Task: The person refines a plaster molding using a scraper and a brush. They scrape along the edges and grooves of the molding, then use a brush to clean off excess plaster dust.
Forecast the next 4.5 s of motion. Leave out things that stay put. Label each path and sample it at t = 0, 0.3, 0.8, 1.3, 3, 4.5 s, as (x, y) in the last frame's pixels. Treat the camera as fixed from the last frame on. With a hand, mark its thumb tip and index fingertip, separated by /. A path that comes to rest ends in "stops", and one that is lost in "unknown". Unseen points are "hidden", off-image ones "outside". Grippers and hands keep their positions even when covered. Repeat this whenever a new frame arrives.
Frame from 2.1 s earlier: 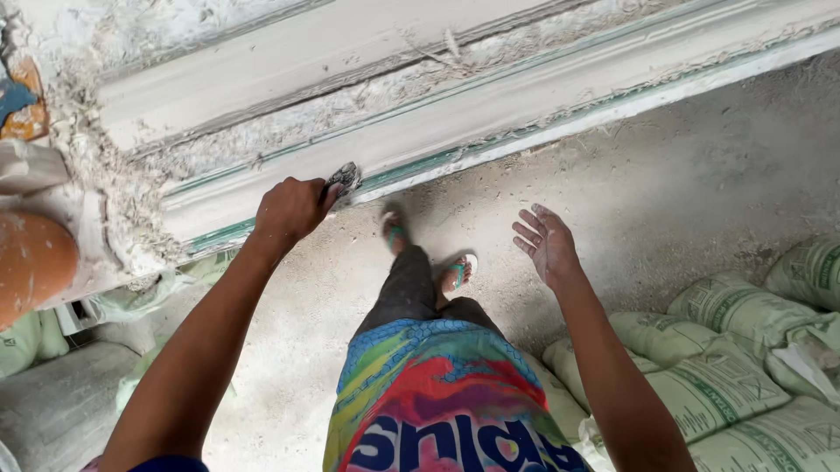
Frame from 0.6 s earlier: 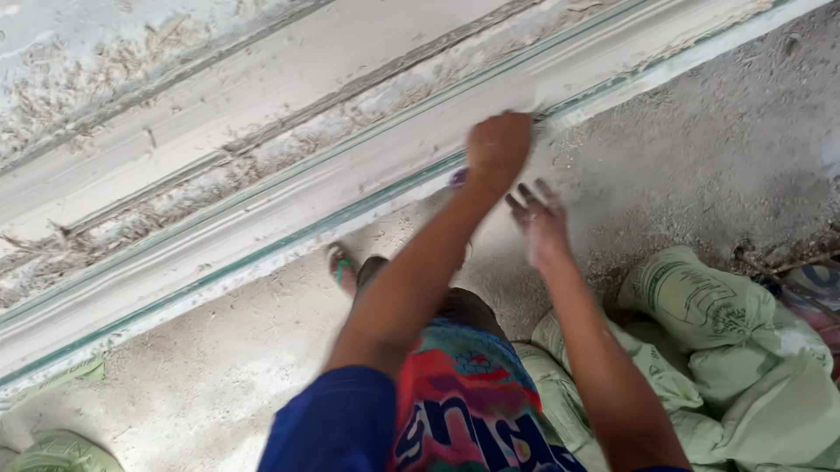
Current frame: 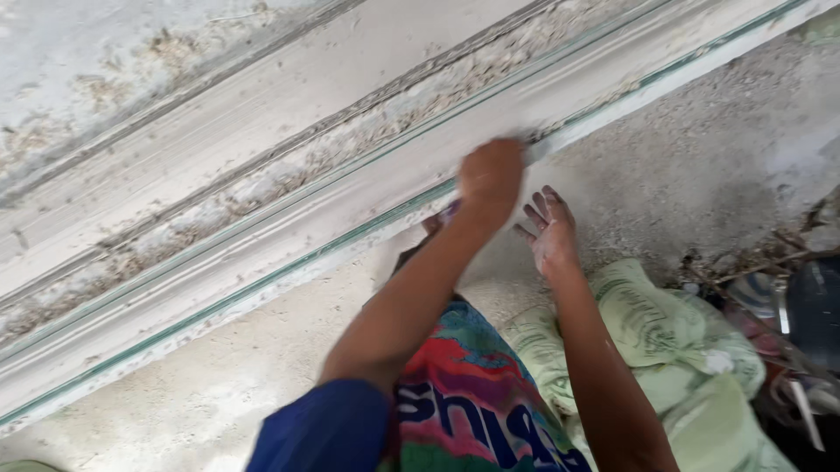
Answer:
putty knife with purple handle: (499, 164) (523, 150) (600, 88) (571, 108) outside outside
left hand: (513, 167)/(512, 178) (541, 154)/(540, 167) (608, 98)/(606, 112) (616, 91)/(590, 98) outside outside
right hand: (550, 204)/(547, 198) (631, 165)/(631, 162) (728, 79)/(702, 89) (805, 31)/(767, 47) (836, 85)/(814, 70) outside

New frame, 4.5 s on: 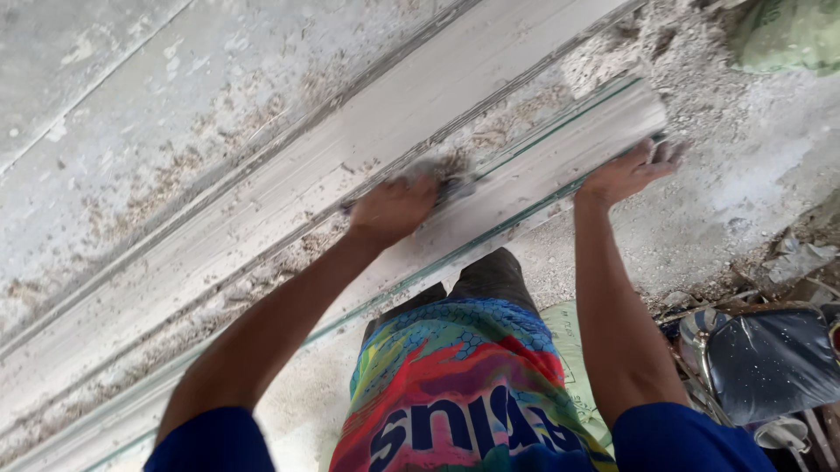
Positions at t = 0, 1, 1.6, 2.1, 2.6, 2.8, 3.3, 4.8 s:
putty knife with purple handle: (413, 193) (396, 230) (509, 155) (406, 235) (525, 144) (372, 226) (720, 65) (358, 271)
left hand: (431, 204)/(431, 189) (398, 238)/(407, 224) (508, 186)/(518, 166) (414, 242)/(425, 218) (531, 158)/(533, 164) (398, 228)/(379, 247) (740, 77)/(733, 73) (359, 284)/(356, 272)
right hand: (661, 145)/(697, 154) (660, 157)/(661, 149) (667, 147)/(633, 127) (658, 149)/(614, 139) (701, 166)/(696, 160) (724, 189)/(719, 197) (751, 85)/(780, 48) (379, 288)/(361, 271)

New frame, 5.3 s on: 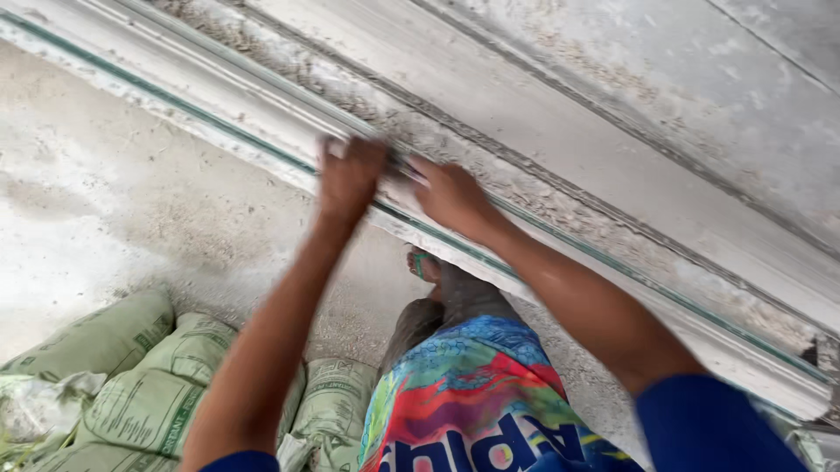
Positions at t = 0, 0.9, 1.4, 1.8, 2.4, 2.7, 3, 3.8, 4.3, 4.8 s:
putty knife with purple handle: (407, 170) (152, 41) outside outside outside outside outside outside outside outside
left hand: (371, 162)/(380, 157) (100, 28)/(108, 20) outside outside outside outside outside outside outside outside
right hand: (416, 196)/(409, 167) (148, 56)/(166, 45) outside outside outside outside outside outside outside outside

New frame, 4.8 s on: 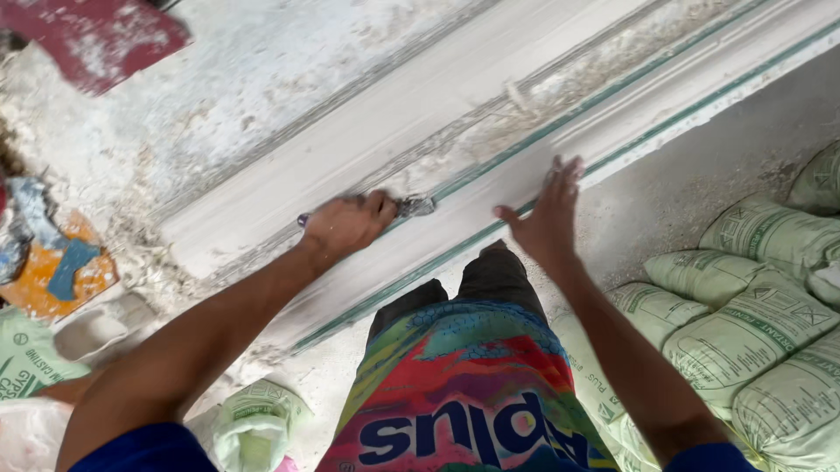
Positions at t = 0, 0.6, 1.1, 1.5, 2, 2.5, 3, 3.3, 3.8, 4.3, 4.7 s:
putty knife with purple handle: (378, 211) (505, 140) outside outside outside outside outside outside outside outside outside
left hand: (384, 221)/(394, 211) (510, 155)/(515, 139) (736, 3)/(739, 1) outside outside outside outside outside outside outside outside
right hand: (496, 219)/(560, 164) (715, 105)/(790, 56) (724, 101)/(786, 47) outside outside outside outside outside outside outside outside

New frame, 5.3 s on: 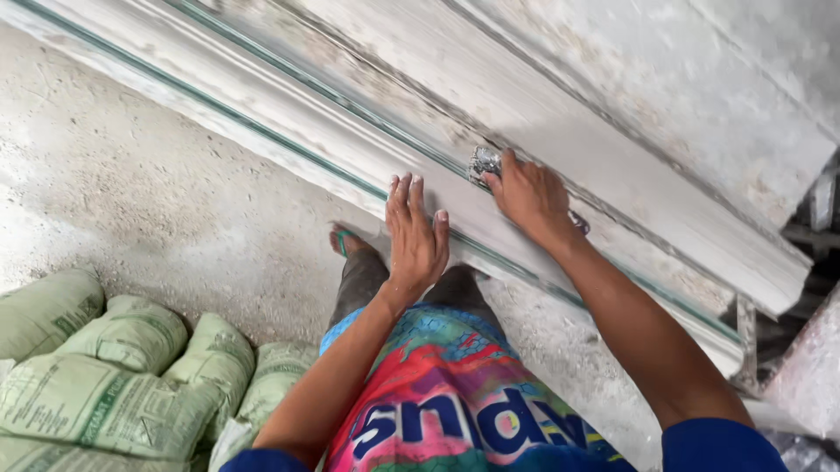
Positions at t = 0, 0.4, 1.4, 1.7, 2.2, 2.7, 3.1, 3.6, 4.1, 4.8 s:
putty knife with purple handle: (517, 187) (365, 93) outside outside outside outside outside outside outside outside
left hand: (445, 220)/(421, 186) (200, 128)/(173, 96) outside outside outside outside outside outside outside outside
right hand: (488, 185)/(509, 168) (318, 96)/(344, 79) outside outside outside outside outside outside outside outside

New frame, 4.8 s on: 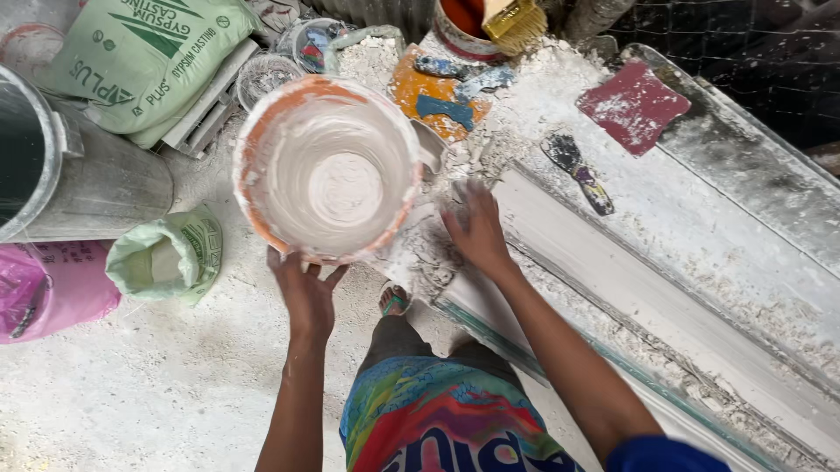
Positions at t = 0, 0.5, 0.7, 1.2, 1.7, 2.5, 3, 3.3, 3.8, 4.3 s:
putty knife with purple handle: (579, 173) (579, 173) (579, 173) (579, 173) (579, 173) (579, 173) (579, 173) (579, 173) (571, 154) (388, 227)
orange plaster-coated bucket: (328, 168) (289, 182) (276, 178) (290, 114) (357, 16) (358, 46) stops
small plaster-coated rectangular scoop: (428, 147) (439, 134) (356, 141) (279, 80) (363, 29) (374, 61) stops
flat plaster-covered spreader: (404, 225) (404, 225) (404, 225) (404, 225) (404, 225) (418, 204) (442, 204) (461, 222) (439, 218) (417, 214)
left hand: (295, 248)/(276, 243) (265, 254)/(242, 243) (260, 251)/(214, 231) (232, 157)/(210, 135) (329, 53)/(306, 50) (329, 165)/(335, 155) (418, 187)/(422, 205) (491, 185)/(480, 192) (586, 186)/(584, 166) (396, 264)/(393, 230)
right hand: (449, 222)/(458, 196) (439, 162)/(473, 119) (363, 183)/(405, 115) (301, 130)/(305, 83) (433, 268)/(428, 279) (381, 218)/(426, 215) (428, 215)/(428, 232) (458, 244)/(456, 257) (481, 257)/(486, 259) (419, 235)/(426, 216)

